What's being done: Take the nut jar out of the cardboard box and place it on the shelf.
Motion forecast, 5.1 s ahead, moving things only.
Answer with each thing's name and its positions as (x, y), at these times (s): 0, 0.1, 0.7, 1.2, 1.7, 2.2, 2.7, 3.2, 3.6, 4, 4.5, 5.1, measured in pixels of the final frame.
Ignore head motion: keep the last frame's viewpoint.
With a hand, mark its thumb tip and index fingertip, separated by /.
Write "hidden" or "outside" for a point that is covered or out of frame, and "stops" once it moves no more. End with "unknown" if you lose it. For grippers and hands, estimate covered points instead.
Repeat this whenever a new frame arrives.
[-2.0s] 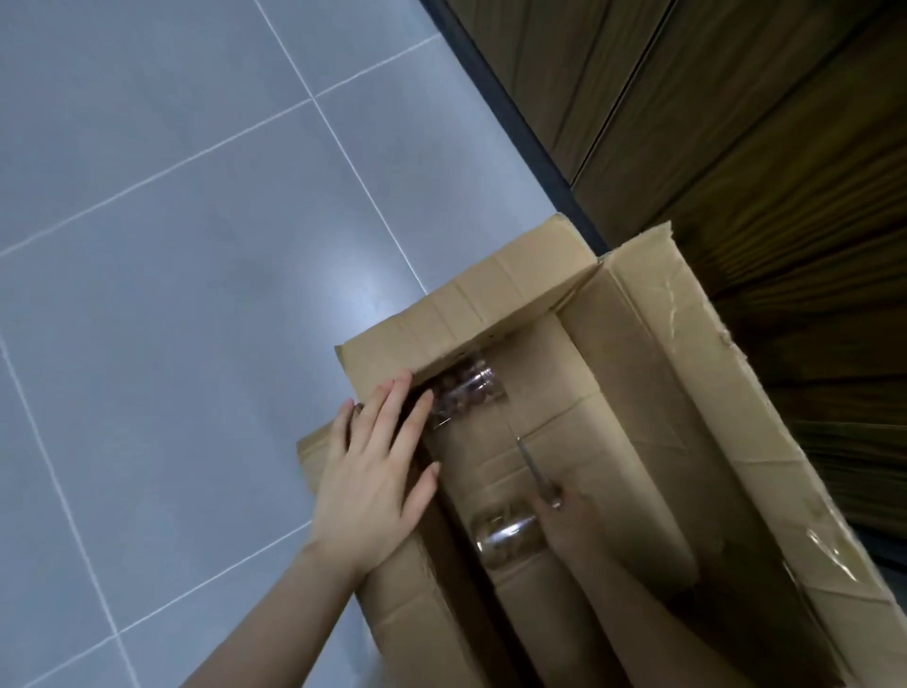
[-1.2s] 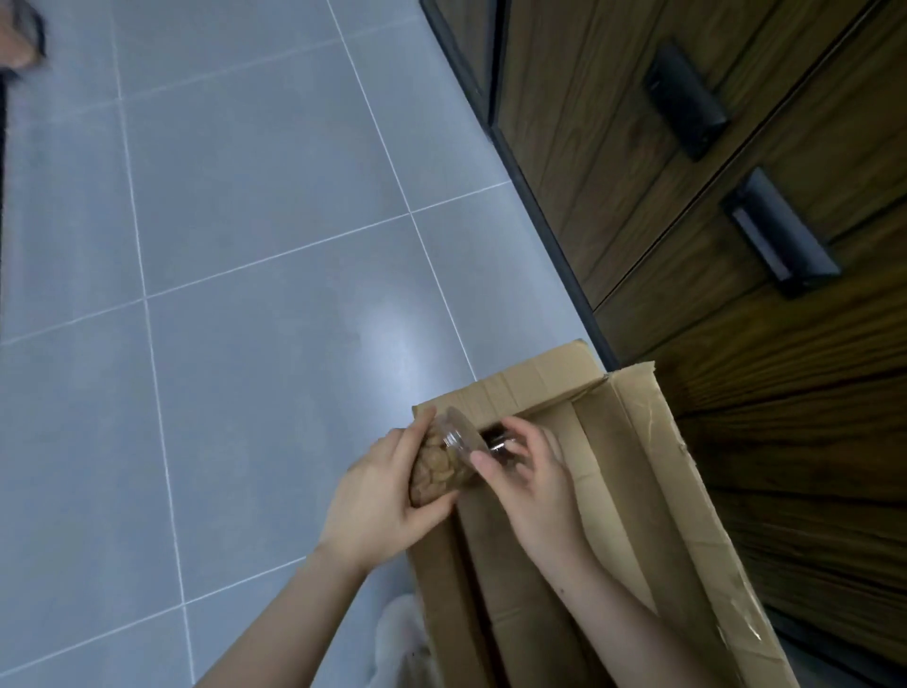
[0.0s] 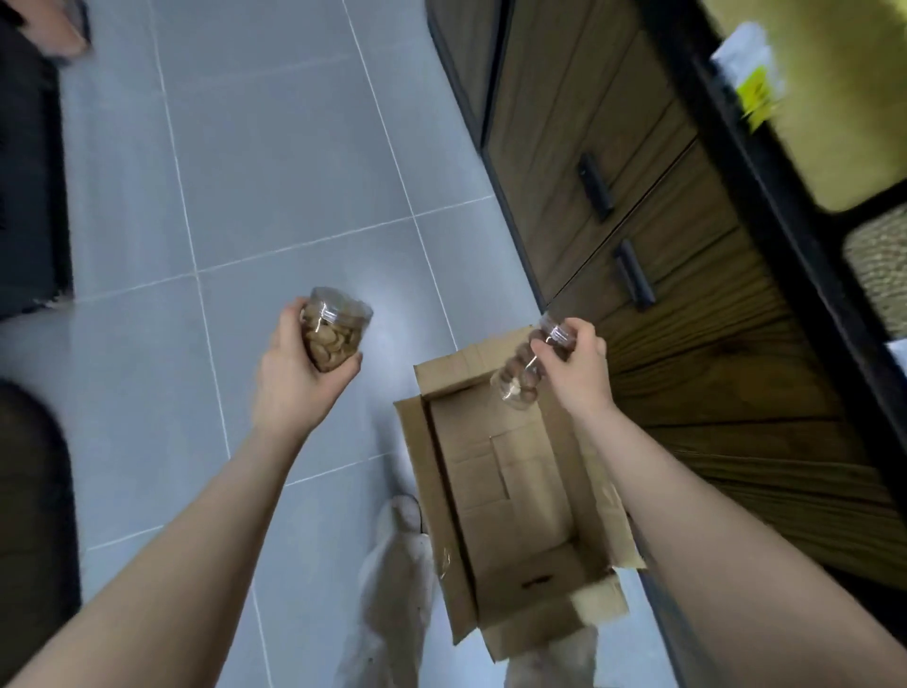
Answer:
clear jar of tan nuts: (333, 331) (328, 323) (23, 635) hidden hidden hidden hidden hidden hidden hidden hidden hidden
clear jar of dark round macadamias: (533, 363) (539, 351) (515, 499) hidden hidden hidden hidden hidden hidden hidden hidden hidden
left hand: (357, 357)/(314, 307) (356, 354)/(299, 297) outside unknown
right hand: (535, 345)/(560, 324) (538, 335)/(566, 304) (470, 541)/(464, 343) unknown

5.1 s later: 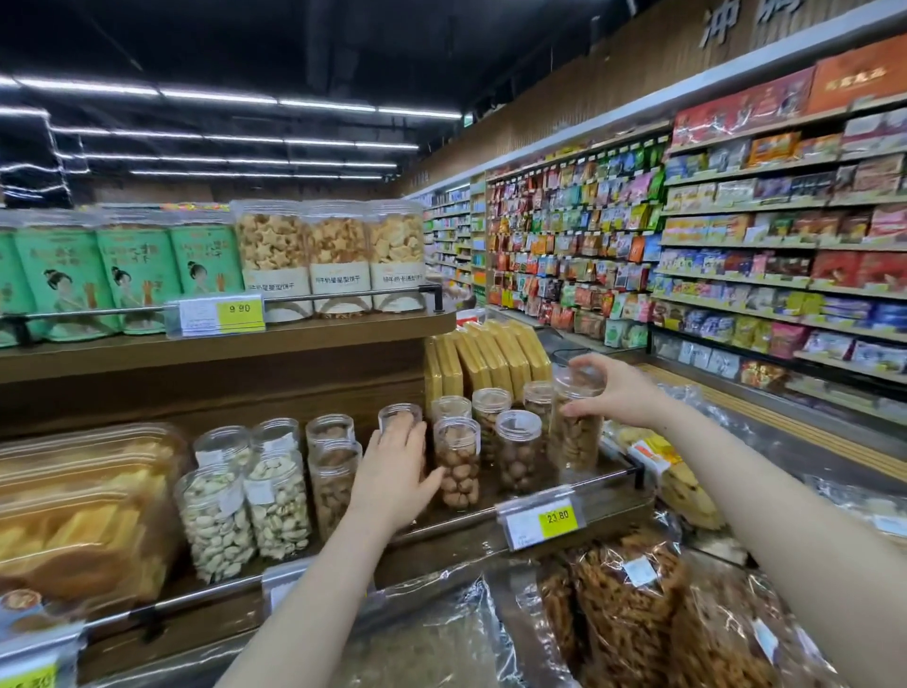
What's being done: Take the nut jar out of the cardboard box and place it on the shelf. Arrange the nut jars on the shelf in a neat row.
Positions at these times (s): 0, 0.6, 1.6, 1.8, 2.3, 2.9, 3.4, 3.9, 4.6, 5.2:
clear jar of tan nuts: (575, 420) (563, 444) (550, 442) stops
clear jar of pistachios: (217, 522) (217, 522) (214, 534) (225, 526) (225, 530) (221, 528) (221, 528) (221, 528) (174, 533) (176, 489)
clear jar of pistachios: (224, 451) (224, 451) (224, 451) (224, 451) (224, 451) (204, 453) (188, 454) (220, 452) stops
left hand: (444, 463)/(425, 415) (434, 465)/(421, 415) (201, 513)/(219, 469) (217, 504)/(238, 446) (213, 514)/(216, 488) (137, 450)/(148, 422) (153, 444)/(169, 412) (198, 453)/(230, 433) (231, 492)/(248, 459) (299, 434)/(344, 419)
right hand: (556, 406)/(562, 363) (544, 426)/(567, 380) (252, 496)/(268, 457) (247, 493)/(266, 457) (261, 497)/(260, 467) (186, 455)/(214, 435) (232, 432)/(235, 412) (270, 437)/(278, 431) (265, 496)/(279, 460) (367, 413)/(395, 406)

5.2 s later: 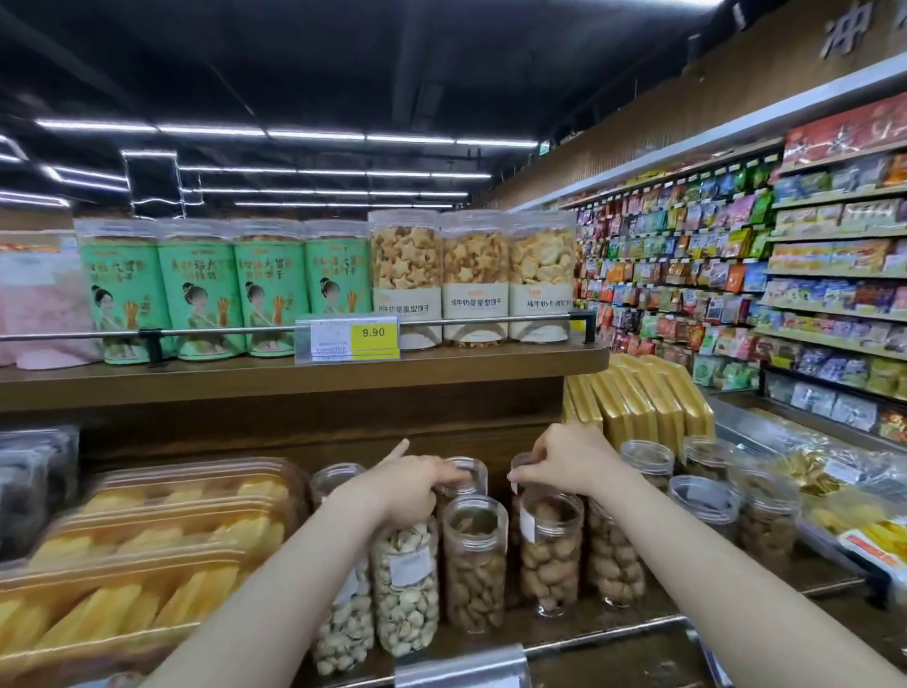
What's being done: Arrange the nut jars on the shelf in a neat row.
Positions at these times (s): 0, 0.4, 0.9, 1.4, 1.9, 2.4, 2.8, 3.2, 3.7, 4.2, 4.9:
clear jar of dark round macadamias: (704, 511) (704, 511) (704, 511) (704, 511) (704, 511) (704, 511) (704, 511) (704, 511) (704, 511) (704, 511) (692, 538)
clear jar of almonds: (475, 565) (475, 565) (475, 565) (478, 570) (487, 578) (506, 563) stops
left hand: (427, 483)/(473, 467) (475, 467)/(483, 460) (468, 480)/(481, 461) (513, 540)/(497, 511) (507, 542)/(493, 506) (530, 483)/(531, 473) (583, 458)/(615, 457) (598, 465)/(599, 436) (595, 468)/(593, 453) (608, 451)/(604, 425) (652, 520)/(647, 495)
right hand: (504, 463)/(531, 456) (517, 463)/(515, 449) (523, 468)/(510, 458) (520, 514)/(542, 497) (543, 530)/(537, 487) (583, 483)/(571, 446) (622, 456)/(645, 458) (641, 450)/(633, 446) (627, 460)/(621, 449) (670, 452)/(656, 436) (711, 521)/(689, 484)

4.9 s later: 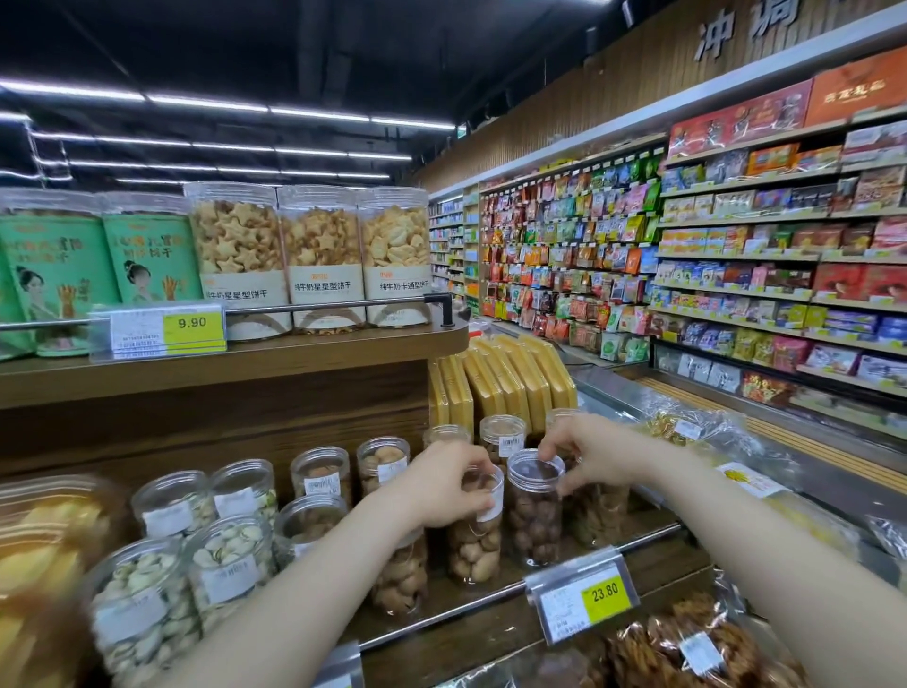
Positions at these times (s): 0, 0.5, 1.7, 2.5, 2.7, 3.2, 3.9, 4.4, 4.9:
clear jar of tan nuts: (601, 508) (601, 508) (601, 508) (593, 490) stops
clear jar of pistachios: (145, 613) (145, 613) (145, 613) (145, 613) (145, 613) (145, 613) (145, 613) (113, 654) (136, 601)
clear jar of almonds: (309, 536) (309, 536) (309, 536) (309, 536) (309, 536) (309, 536) (309, 536) (309, 536) (301, 563)
clear jar of tan nuts: (565, 421) hidden (561, 443) (555, 431) stops
left hand: (495, 496)/(496, 472) (488, 496)/(491, 471) (521, 442)/(518, 416) (545, 458)/(536, 433) (546, 458)/(538, 431) (547, 457)/(538, 431) (391, 451)/(393, 428) (123, 665)/(145, 552) (126, 595)/(151, 512)
right hand: (551, 490)/(537, 457) (525, 493)/(522, 462) (552, 427)/(545, 414) (597, 447)/(569, 439) (596, 457)/(576, 449) (601, 456)/(573, 440) (516, 452)/(503, 422) (259, 615)/(257, 537) (215, 587)/(196, 515)

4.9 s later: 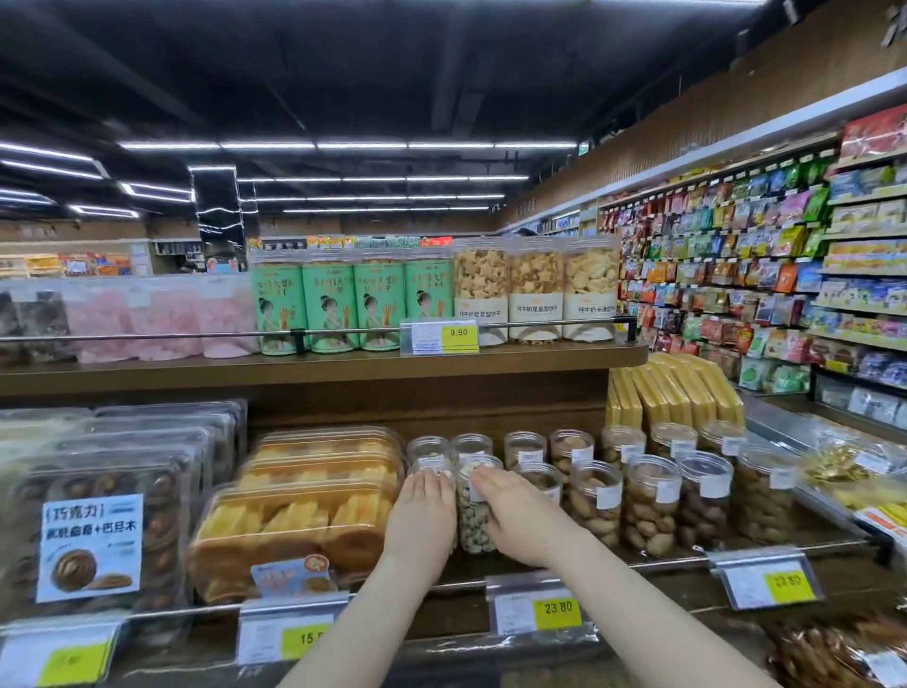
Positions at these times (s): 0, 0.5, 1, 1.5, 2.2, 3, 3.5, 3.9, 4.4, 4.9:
clear jar of dark round macadamias: (703, 501) (703, 501) (703, 501) (703, 501) (703, 501) (703, 501) (703, 501) (700, 498) (663, 490) (663, 494)
clear jar of almonds: (533, 519) (534, 521) (534, 520) (543, 521) (530, 498) (537, 489) stops
clear jar of pecans: (540, 489) (540, 489) (540, 489) (596, 514) (577, 497) (578, 506) (581, 503) (576, 474) stops
clear jar of pecans: (652, 505) (652, 505) (652, 505) (652, 505) (652, 505) (652, 505) (652, 505) (654, 502) (633, 502) (634, 494)
clear jar of pecans: (572, 451) (572, 451) (561, 450) (553, 443) stops
clear jar of brown nuts: (624, 445) (624, 445) (624, 445) (624, 445) (624, 445) (608, 453) (598, 466) (592, 439) stops
clear jar of brown nuts: (673, 441) (673, 441) (673, 441) (673, 441) (673, 441) (651, 447) (632, 444) (634, 438) stops
left hand: (438, 501)/(444, 453) (481, 490)/(478, 443) (542, 458)/(526, 435) (564, 477)/(551, 436) (574, 491)/(553, 448) (620, 437)/(627, 433) (607, 440)/(615, 430) (662, 488)/(668, 456) (652, 461)/(648, 463) (668, 447)/(657, 423)
right hand: (489, 506)/(469, 460) (535, 482)/(518, 444) (578, 442)/(560, 434) (595, 458)/(572, 439) (592, 477)/(565, 449) (678, 443)/(650, 433) (659, 444)/(633, 425) (725, 476)/(688, 463) (691, 468)/(655, 447) (726, 433)/(704, 422)

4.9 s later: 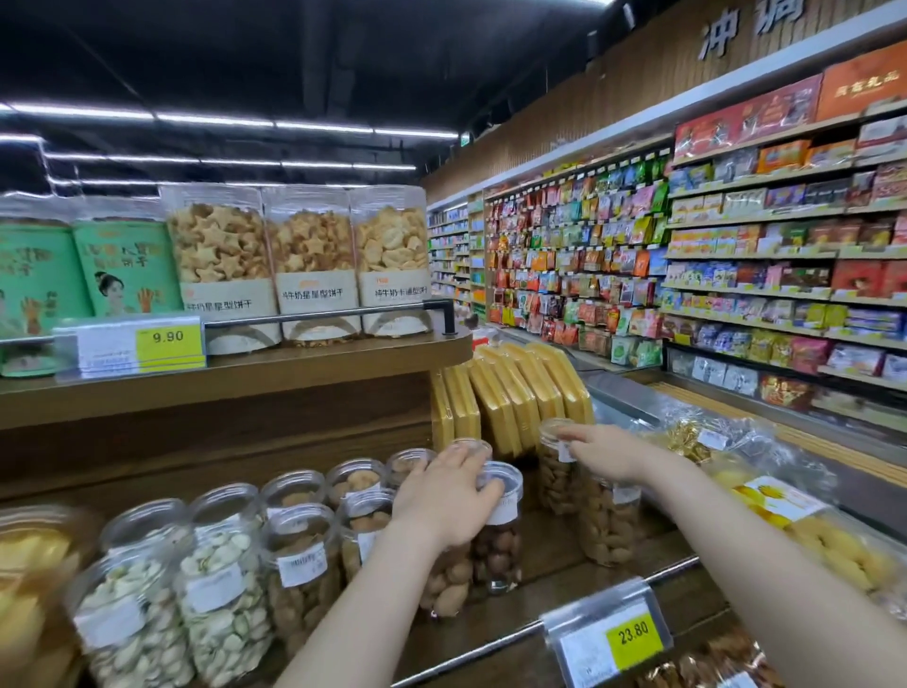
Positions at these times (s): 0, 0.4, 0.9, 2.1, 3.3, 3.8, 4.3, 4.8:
clear jar of tan nuts: (611, 514) (611, 514) (562, 519) (544, 505) (544, 505) (544, 505) (546, 527) (546, 530)
clear jar of pistachios: (130, 624) (130, 624) (130, 624) (123, 642) (111, 645) stops
clear jar of pistachios: (224, 603) (224, 603) (224, 603) (215, 625) (206, 607) stops
clear jar of almonds: (302, 575) (302, 575) (302, 575) (284, 603) (314, 597) (305, 606) (295, 576) (295, 576)
clear jar of pecans: (368, 532) (368, 532) (368, 532) (358, 592) (379, 568) (373, 573) (360, 533) (360, 533)
clear jar of tan nuts: (563, 465) (510, 454) stops
left hand: (497, 471)/(490, 437) (497, 474)/(487, 441) (498, 473)/(488, 441) (239, 542)/(233, 493) (385, 494)/(368, 457) (382, 493)/(369, 453) (487, 463)/(461, 427) (489, 467)/(480, 437)
right hand: (567, 439)/(547, 426) (525, 459)/(497, 436) (577, 486)/(537, 466) (240, 574)/(269, 495) (416, 478)/(405, 453) (403, 478)/(399, 454) (516, 447)/(503, 426) (505, 454)/(495, 436)

